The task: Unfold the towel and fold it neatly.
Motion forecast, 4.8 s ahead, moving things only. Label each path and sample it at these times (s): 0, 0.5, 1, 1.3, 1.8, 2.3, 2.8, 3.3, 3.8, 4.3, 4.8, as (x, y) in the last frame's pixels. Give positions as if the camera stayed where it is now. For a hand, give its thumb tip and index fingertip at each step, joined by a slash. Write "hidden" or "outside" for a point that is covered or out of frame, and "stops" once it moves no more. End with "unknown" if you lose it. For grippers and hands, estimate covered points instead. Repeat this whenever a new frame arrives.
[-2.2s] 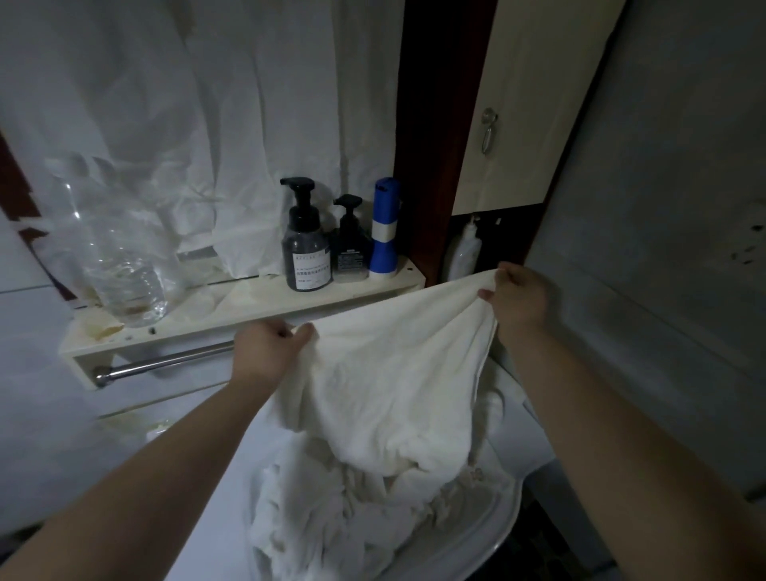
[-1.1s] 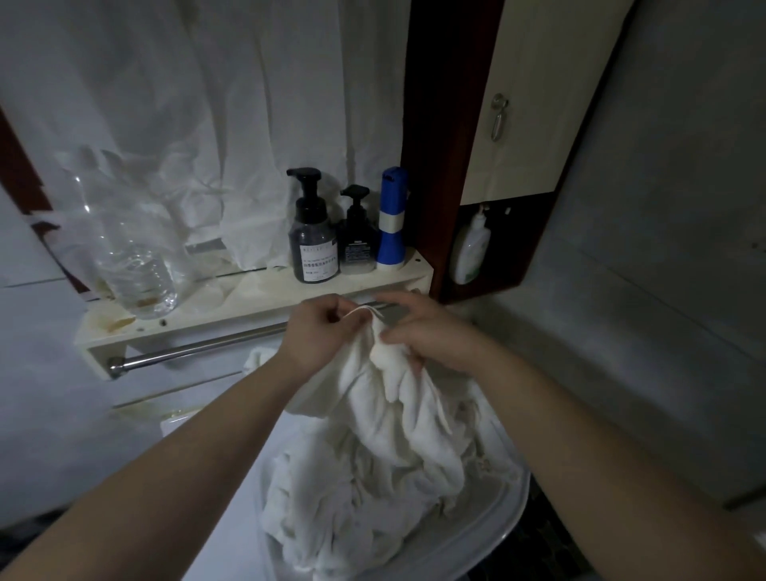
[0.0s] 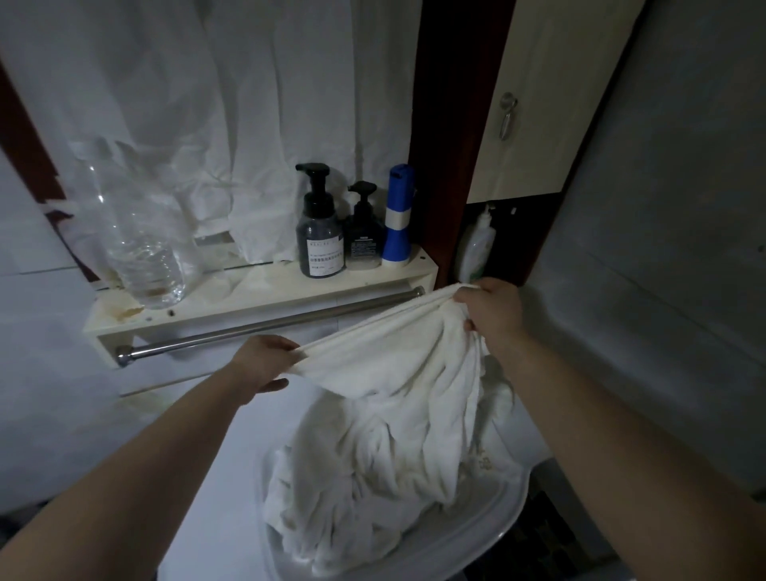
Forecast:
white towel: (409, 389) (410, 388) (413, 392) (415, 392) (414, 385) (415, 409) (421, 413) (422, 396) (450, 375) (471, 383) (473, 388)
left hand: (302, 350)/(301, 349) (296, 343)/(318, 340) (315, 353)/(303, 363) (315, 330)/(314, 322) (377, 298)/(376, 300) (411, 311)/(423, 305) (407, 337)/(439, 303) (419, 327)/(421, 312) (428, 342)/(435, 332) (417, 339)/(421, 337) (424, 345)/(414, 345)
right hand: (458, 295)/(459, 291) (463, 294)/(466, 288) (468, 294)/(475, 289) (475, 298)/(481, 292) (442, 284)/(438, 278) (417, 298)/(412, 294) (420, 310)/(415, 300) (436, 303)/(432, 287) (507, 268)/(504, 250) (553, 282)/(548, 264) (557, 290)/(553, 274)

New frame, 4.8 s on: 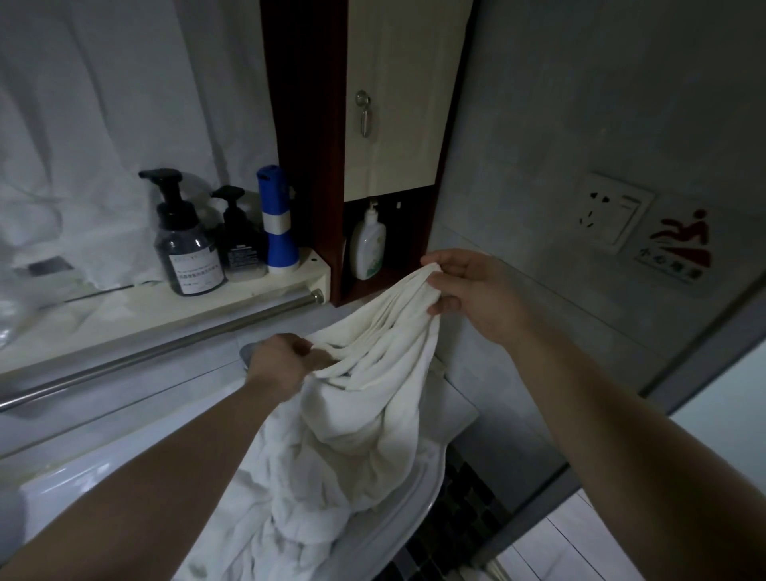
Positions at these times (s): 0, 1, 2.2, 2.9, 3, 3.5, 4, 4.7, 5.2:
white towel: (369, 383) (378, 380) (360, 217) (270, 183) (258, 151) (229, 180) outside outside outside
left hand: (322, 348)/(312, 350) (284, 361)/(306, 363) outside outside outside outside unknown
right hand: (428, 276)/(422, 262) (452, 262)/(452, 254) (501, 4)/outside outside outside outside outside outside outside

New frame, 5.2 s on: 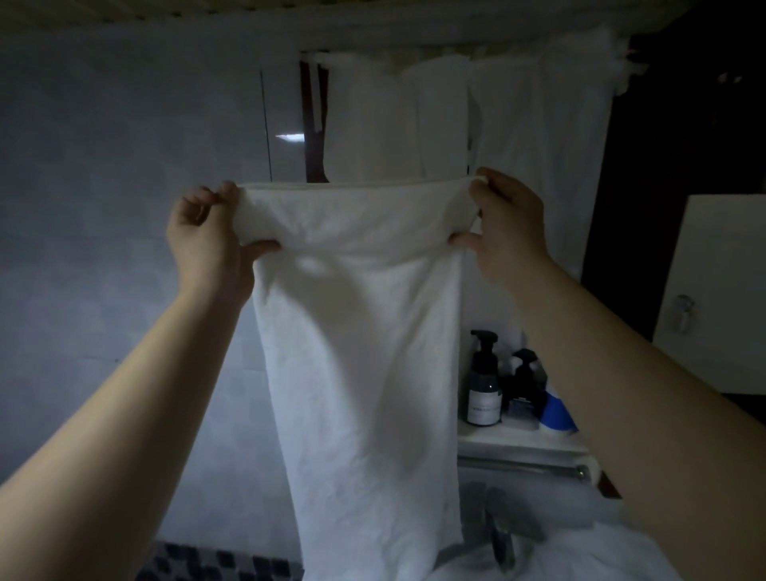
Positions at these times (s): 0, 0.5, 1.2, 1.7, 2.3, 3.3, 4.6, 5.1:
white towel: (365, 371) (334, 350) (314, 359) (283, 438) outside outside outside outside
left hand: (236, 192)/(222, 202) (229, 159)/(210, 171) (227, 227)/(204, 239) (152, 266)/(104, 296) (66, 456)/outside outside outside (302, 577)/outside
right hand: (472, 183)/(470, 178) (448, 161)/(444, 153) (425, 208)/(430, 200) (452, 257)/(450, 247) (469, 488)/(468, 462) outside (429, 551)/(437, 557) (402, 558)/(411, 550)

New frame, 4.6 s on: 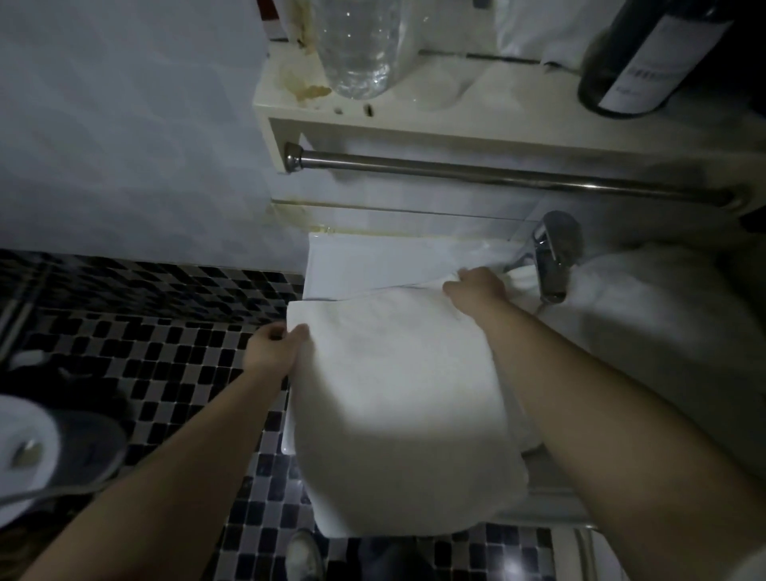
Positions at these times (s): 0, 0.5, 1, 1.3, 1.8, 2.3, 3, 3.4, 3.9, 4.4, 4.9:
white towel: (401, 407) (400, 401) (395, 367) (390, 371) (387, 376) (385, 392) (387, 389) (391, 369) (399, 315) (390, 366) outside
left hand: (302, 323)/(291, 329) (301, 310)/(301, 323) (321, 289)/(312, 300) (306, 306)/(301, 322) (323, 378)/(306, 382) (296, 420)/(285, 428) (327, 362)/(315, 379) (303, 317)/(272, 298) (297, 232)/(311, 235) (335, 233)/(351, 238) (410, 485)/(424, 509)
right hand: (451, 279)/(457, 281) (421, 289)/(428, 277) (452, 251)/(457, 254) (443, 265)/(456, 257) (449, 333)/(475, 329) (460, 400)/(478, 395) (434, 344)/(436, 332) (461, 298)/(490, 271) (508, 276)/(508, 266) (532, 414)/(562, 401) outside

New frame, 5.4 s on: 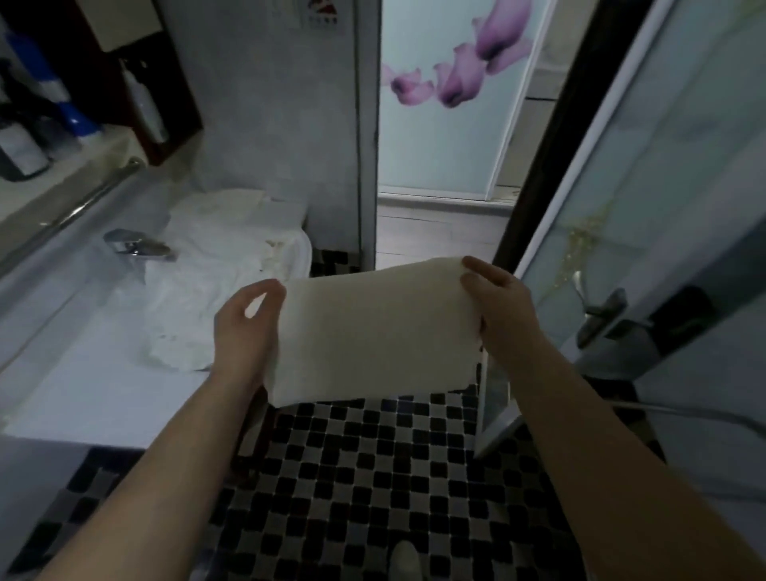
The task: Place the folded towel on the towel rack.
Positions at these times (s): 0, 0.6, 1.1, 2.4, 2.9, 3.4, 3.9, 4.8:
white towel: (375, 333) (559, 499) outside outside outside outside outside outside
left hand: (278, 283)/(280, 280) (466, 383)/(472, 373) (704, 563)/(693, 533) outside outside outside outside outside
right hand: (464, 272)/(461, 260) (751, 493)/(760, 466) outside outside outside outside outside outside

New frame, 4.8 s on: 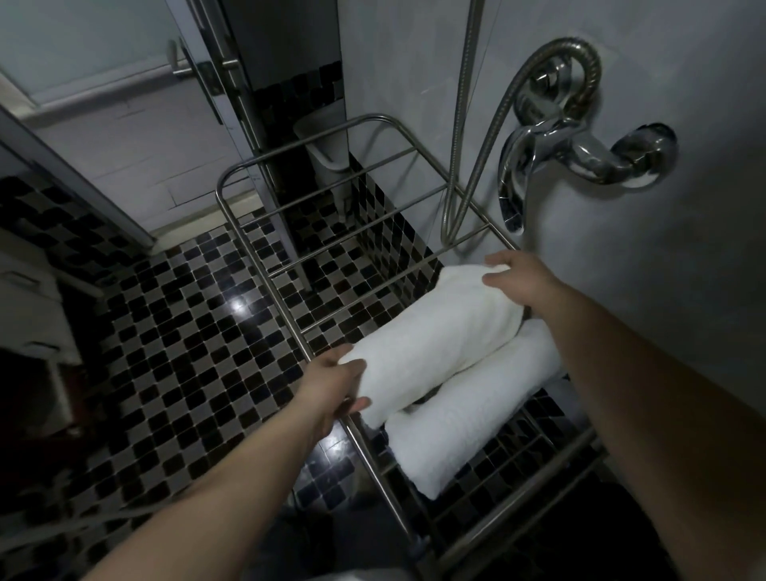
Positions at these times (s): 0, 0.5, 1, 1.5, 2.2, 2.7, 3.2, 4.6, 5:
white towel: (433, 335) (426, 339) (431, 337) (436, 336) (426, 346) (425, 336) (425, 335) (391, 339) hidden
left hand: (364, 362)/(357, 350) (361, 349)/(351, 342) (402, 372)/(392, 333) (392, 380)/(379, 359) (358, 351)/(351, 356) (348, 329)/(338, 343) (395, 311)/(389, 321) (181, 376)/(158, 317) outside
right hand: (482, 275)/(483, 257) (488, 277)/(483, 271) (448, 357)/(433, 315) (475, 325)/(473, 297) (443, 295)/(460, 286) (458, 270)/(450, 274) (429, 286)/(433, 292) (241, 289)/(230, 247) outside

